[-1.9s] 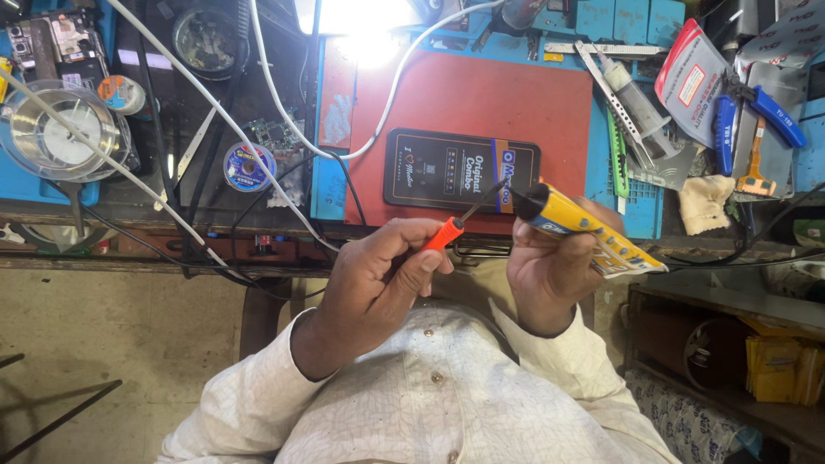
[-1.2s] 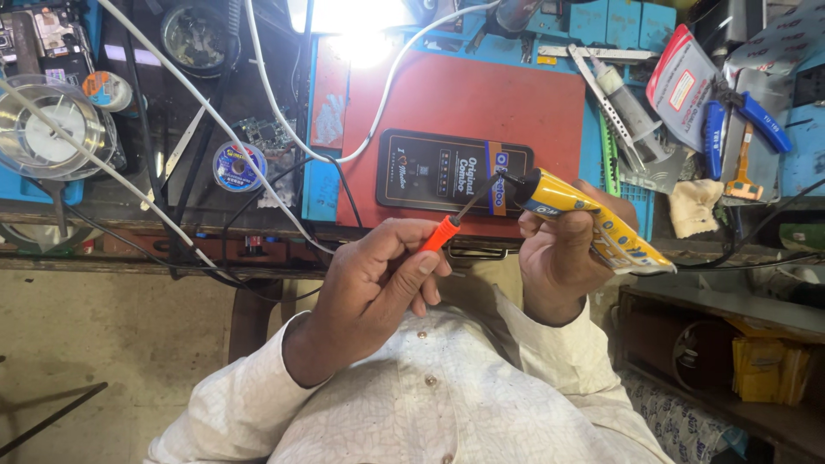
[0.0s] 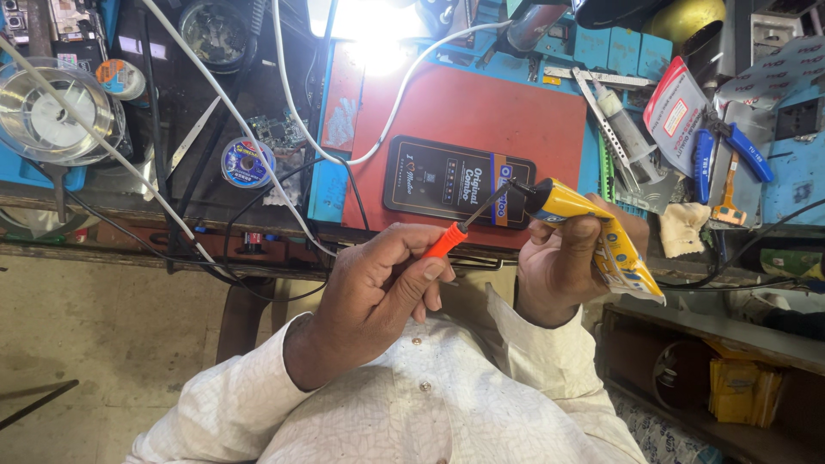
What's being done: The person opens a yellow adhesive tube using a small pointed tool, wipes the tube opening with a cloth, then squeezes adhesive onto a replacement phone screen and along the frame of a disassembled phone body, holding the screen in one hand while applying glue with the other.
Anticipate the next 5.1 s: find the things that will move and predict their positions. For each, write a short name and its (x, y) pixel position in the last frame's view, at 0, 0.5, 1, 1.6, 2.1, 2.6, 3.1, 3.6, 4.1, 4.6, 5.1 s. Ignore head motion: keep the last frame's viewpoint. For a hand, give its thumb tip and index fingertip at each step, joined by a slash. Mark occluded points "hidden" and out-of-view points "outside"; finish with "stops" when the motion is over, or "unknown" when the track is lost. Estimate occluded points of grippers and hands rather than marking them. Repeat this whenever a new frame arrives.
yellow adhesive tube: (596, 228) (630, 230) (638, 224) (670, 295) (770, 259) (765, 218) (666, 232) (585, 243) (578, 222) (590, 207) (588, 197)
orange-handled screwdriver: (447, 240) (187, 118) outside (515, 280) (465, 238) (352, 260) (319, 195) (462, 225) stops
green microscope with lamp: (612, 9) (612, 9) (461, 1) outside (774, 139) (727, 132) hidden hidden hidden (749, 59) (749, 59)
left hand: (435, 263)/(448, 243) (258, 65)/(246, 51) outside (579, 284)/(549, 283) (505, 252)/(513, 234) (369, 269)/(370, 246) (336, 213)/(347, 170) (456, 239)/(482, 221) (455, 244)/(480, 220) (463, 247)/(489, 217) (462, 245)/(488, 212)
right hand: (593, 228)/(598, 208) (706, 249)/(638, 214) (682, 221)/(636, 215) (716, 314)/(686, 278) (781, 263)/(818, 252) (701, 165)/(812, 217) (761, 146)/(768, 147) (605, 265)/(605, 230) (594, 239)/(600, 210) (610, 218)/(621, 194) (608, 205)/(623, 185)

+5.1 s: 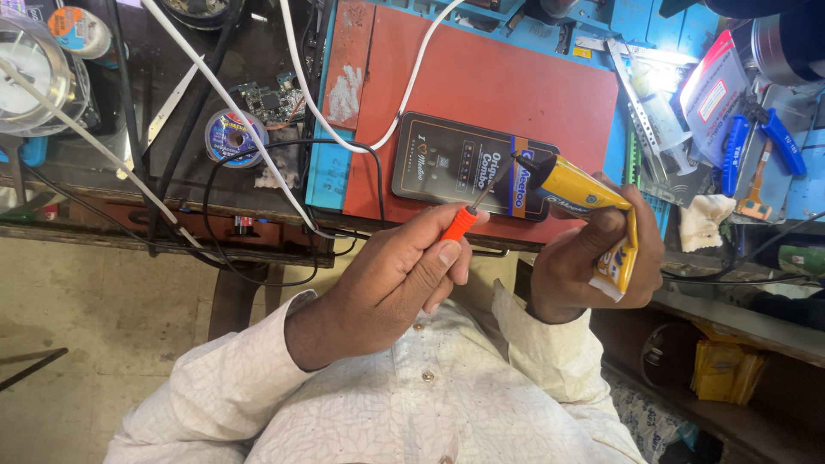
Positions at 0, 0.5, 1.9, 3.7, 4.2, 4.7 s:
yellow adhesive tube: (596, 198) (684, 170) (603, 174) (673, 226) (666, 225) (623, 257)
right hand: (619, 212)/(636, 186) (710, 189)/(693, 154) (639, 170)/(625, 154) (683, 197)/(654, 190) (668, 208)/(656, 187) (648, 280)/(628, 227)

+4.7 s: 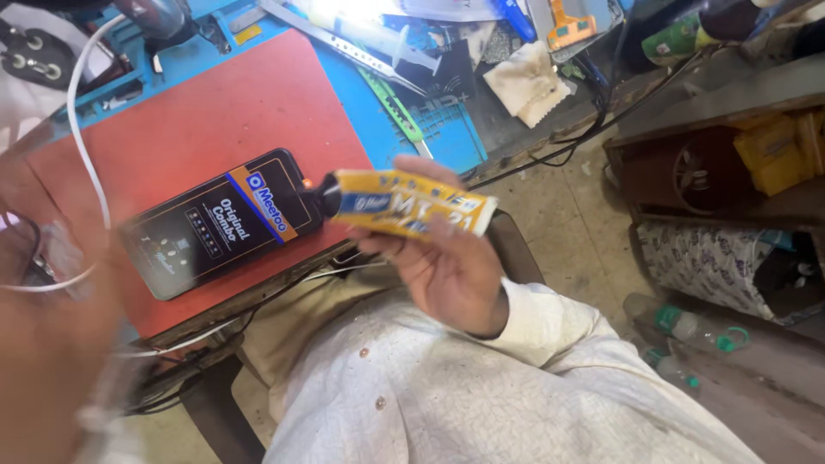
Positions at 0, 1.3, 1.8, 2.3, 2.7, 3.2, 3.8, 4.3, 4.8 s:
yellow adhesive tube: (406, 206) (312, 354) (330, 355) (354, 344) (343, 361) (300, 364) (317, 359) (325, 361) (276, 358)
stained white cloth: hidden (526, 69) (340, 291) (383, 334) (391, 342) (440, 281) (358, 334) (419, 319) hidden
left hand: (215, 240)/(103, 142) (284, 323)/(329, 281) (324, 314)/(375, 297) (354, 379)/(348, 322) (350, 385)/(349, 334) (306, 377)/(337, 341) (335, 377)/(318, 330) (332, 381)/(338, 340) (265, 353)/(276, 308)
right hand: (433, 219)/(406, 164) (579, 4)/outside (364, 292)/(359, 281) (389, 331)/(380, 324) (405, 335)/(391, 331) (438, 277)/(426, 277) (359, 322)/(358, 318) (431, 311)/(425, 302) unknown

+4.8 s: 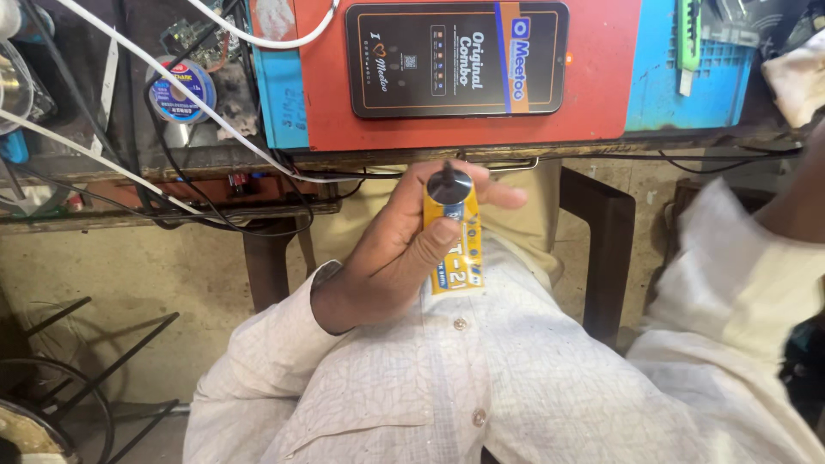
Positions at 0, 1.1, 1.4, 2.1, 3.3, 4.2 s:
yellow adhesive tube: (454, 235) (543, 222) (529, 192) (555, 197) (812, 225) (560, 193)
left hand: (451, 224)/(469, 185) (501, 258)/(522, 199) (498, 222)/(496, 205) (560, 218)/(558, 168) unknown

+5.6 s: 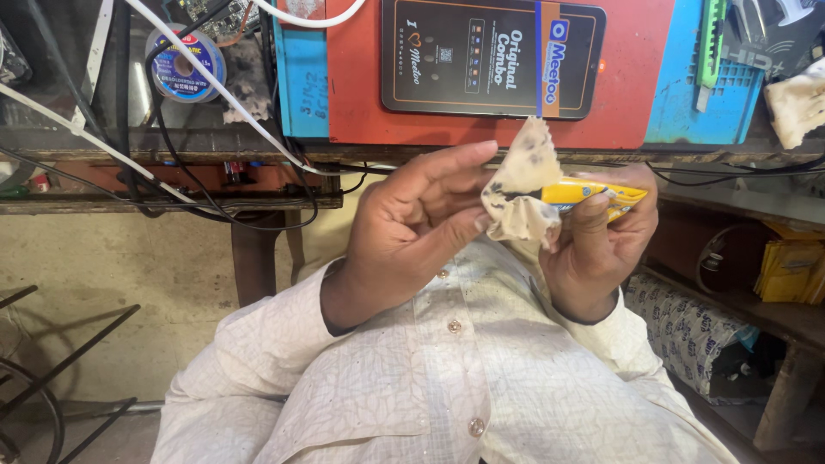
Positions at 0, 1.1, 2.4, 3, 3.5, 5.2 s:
yellow adhesive tube: (586, 196) (584, 213) (559, 240) (616, 229) (617, 221) outside
stained white cloth: (523, 187) (509, 203) (509, 257) (499, 271) (508, 225) hidden
left hand: (483, 217)/(489, 144) (474, 221)/(464, 158) (481, 256)/(514, 183) (478, 267)/(502, 198) (488, 232)/(497, 175) unknown
right hand: (599, 202)/(588, 192) (615, 217)/(592, 209) (574, 228)/(558, 232) (637, 227)/(611, 230) (653, 217)/(620, 215) outside/(820, 238)

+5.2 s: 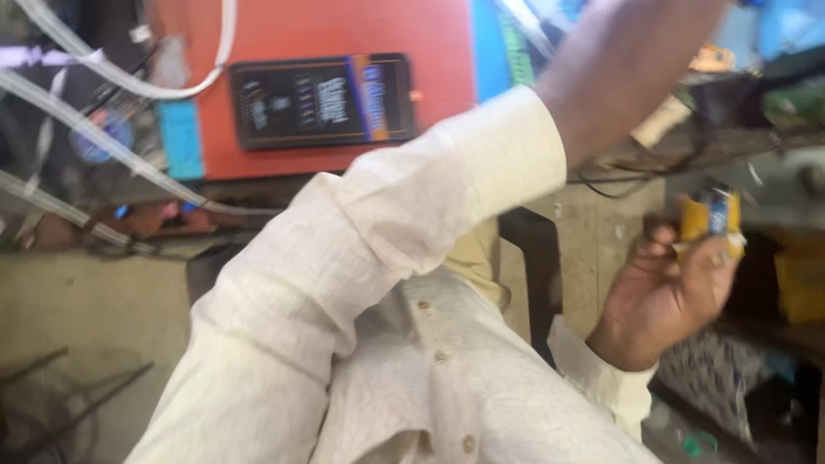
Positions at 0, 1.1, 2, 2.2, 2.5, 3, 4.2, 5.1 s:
yellow adhesive tube: (709, 222) (456, 7) (456, 7) (456, 7) (456, 7) (456, 7) (456, 7) outside
black replacement phone screen: (322, 101) (301, 111) (277, 112) (271, 112) (261, 112) (217, 81) (326, 71) (402, 84)
red phone body: hidden (251, 108) (277, 138) (260, 131) (205, 88) (151, 76) (208, 57) (282, 86)
right hand: (722, 244)/(706, 221) (328, 163)/(298, 27) (256, 208)/(248, 109) (246, 211)/(241, 106) (247, 242)/(275, 92) (261, 210)/(268, 157) (347, 157)/(339, 34) (467, 28)/outside

